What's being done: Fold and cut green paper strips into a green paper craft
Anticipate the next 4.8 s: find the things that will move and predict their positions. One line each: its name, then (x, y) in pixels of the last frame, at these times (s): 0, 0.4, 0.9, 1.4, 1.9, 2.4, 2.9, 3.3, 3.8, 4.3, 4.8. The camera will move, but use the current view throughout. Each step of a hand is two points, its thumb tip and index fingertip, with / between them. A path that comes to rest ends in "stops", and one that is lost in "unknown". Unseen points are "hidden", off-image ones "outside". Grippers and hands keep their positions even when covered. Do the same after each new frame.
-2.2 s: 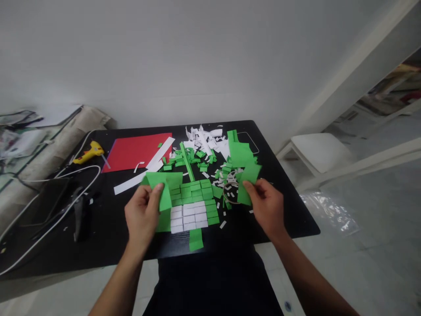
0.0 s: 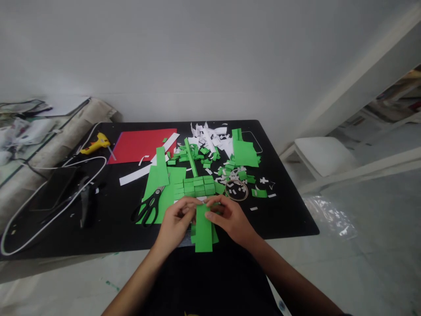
green paper strip: (204, 228) (208, 218) (207, 215) (206, 221) (208, 226) (208, 226) (208, 229) (206, 230) (196, 217) (197, 212) (199, 209)
left hand: (200, 206)/(201, 206) (204, 213)/(204, 203) (200, 212)/(198, 204) (199, 210)/(194, 206) (198, 213)/(198, 206) (199, 213)/(201, 208) (197, 214)/(196, 219) (198, 216)/(196, 222) (181, 206)/(179, 211) (182, 206)/(181, 209) (184, 206)/(183, 209)
right hand: (206, 214)/(207, 207) (210, 207)/(211, 194) (212, 217)/(209, 206) (205, 218)/(202, 210) (202, 212)/(202, 211) (204, 212)/(201, 207) (202, 218)/(197, 213) (201, 220)/(196, 216) (208, 220)/(208, 210) (206, 214)/(207, 209) (211, 208)/(214, 212)

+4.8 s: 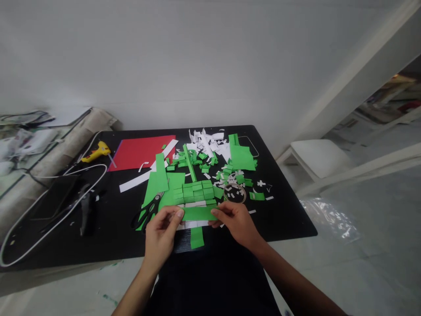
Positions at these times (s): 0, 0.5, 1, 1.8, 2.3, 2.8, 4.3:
green paper strip: (198, 213) (202, 197) (196, 151) (197, 161) (192, 150) (198, 151) (201, 151)
left hand: (183, 211)/(182, 214) (191, 194)/(190, 191) (197, 145)/(195, 151) (199, 146)/(197, 150) (186, 134)/(184, 140) (196, 142)/(191, 141) (197, 142)/(198, 148)
right hand: (209, 211)/(212, 216) (211, 187)/(214, 194) (204, 143)/(206, 146) (201, 149)/(201, 150) (204, 140)/(206, 136) (203, 140)/(207, 140) (203, 143)/(208, 133)

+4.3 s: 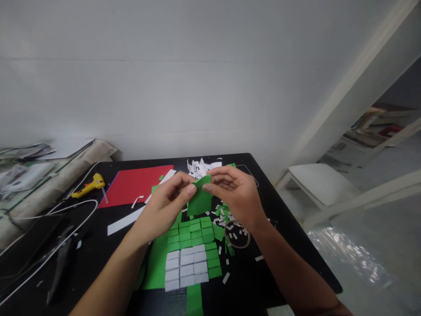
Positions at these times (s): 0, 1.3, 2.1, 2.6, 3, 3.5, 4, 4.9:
green paper strip: (200, 195) (199, 193) (199, 204) (199, 205) (184, 196) (188, 197) (190, 183) (197, 197)
green paper strip offcut: hidden hidden hidden hidden (212, 196) (214, 221) stops
left hand: (195, 186)/(197, 190) (196, 196)/(197, 188) (195, 200)/(195, 208) (196, 198)/(194, 207) (187, 189)/(184, 197) (190, 187)/(191, 182) (183, 188)/(180, 182) (184, 196)/(194, 203)
right hand: (201, 187)/(207, 175) (208, 184)/(200, 181) (202, 199)/(203, 205) (204, 197)/(205, 205) (209, 184)/(208, 189) (198, 206)/(192, 188) (208, 188)/(214, 179) (204, 197)/(201, 192)

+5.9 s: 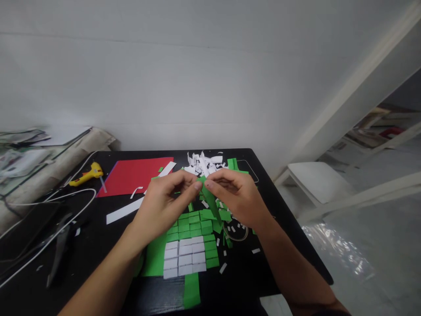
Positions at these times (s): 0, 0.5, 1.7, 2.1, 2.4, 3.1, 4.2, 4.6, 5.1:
green paper strip: (208, 195) (211, 196) (205, 192) (193, 182) (197, 184) (201, 180) (189, 267) (190, 256) (190, 258)
left hand: (201, 184)/(198, 192) (201, 185)/(200, 192) (197, 181)/(194, 185) (180, 169)/(179, 178) (189, 181)/(187, 187) (165, 174)/(165, 181) (188, 266)/(189, 253) (186, 259)/(187, 250) (165, 254)/(167, 246)
right hand: (204, 184)/(203, 187) (205, 184)/(205, 186) (199, 188)/(200, 195) (205, 186)/(206, 195) (210, 181)/(211, 187) (222, 177)/(223, 184) (205, 252)/(207, 253) (231, 239)/(227, 213) (239, 234)/(233, 208)

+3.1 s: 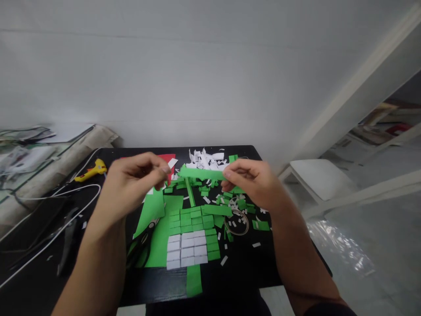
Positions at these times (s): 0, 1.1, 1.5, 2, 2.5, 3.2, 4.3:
green paper strip: (203, 174) (196, 250) (194, 242) stops
black-handled scissors: (145, 236) (145, 236) (145, 236) (145, 236) (143, 242) (138, 250) hidden
roll of tape: (237, 223) (237, 223) (237, 226) (244, 220) (229, 233) (217, 251) (214, 254)
left hand: (168, 169)/(168, 175) (190, 257)/(191, 246) (188, 252)/(189, 243) (169, 247)/(170, 239) (139, 248)/(132, 242) (124, 272)/(123, 266) unknown
right hand: (224, 172)/(225, 179) (207, 244)/(209, 246) (232, 233)/(228, 209) (240, 228)/(235, 203) (229, 232)/(223, 212) (214, 257)/(209, 223) (210, 270)/(204, 230)

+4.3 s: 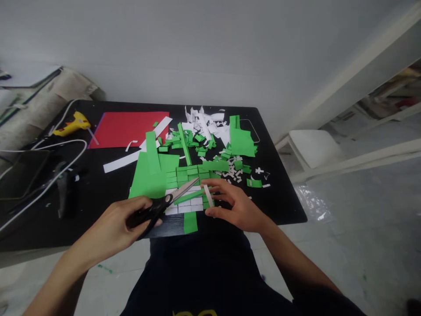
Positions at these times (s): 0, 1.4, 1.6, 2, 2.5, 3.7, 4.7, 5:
black-handled scissors: hidden (157, 210) (160, 213) (161, 214) (151, 205) (131, 199) stops
roll of tape: (210, 200) (206, 209) (206, 209) (206, 210) (209, 207) (224, 194) stops
right hand: (205, 214)/(201, 182) (203, 223)/(196, 192) (202, 221)/(196, 192) (201, 222)/(194, 193) (207, 218)/(204, 197) (182, 224)/(173, 193) (187, 202)/(180, 181) (185, 199)/(178, 196)

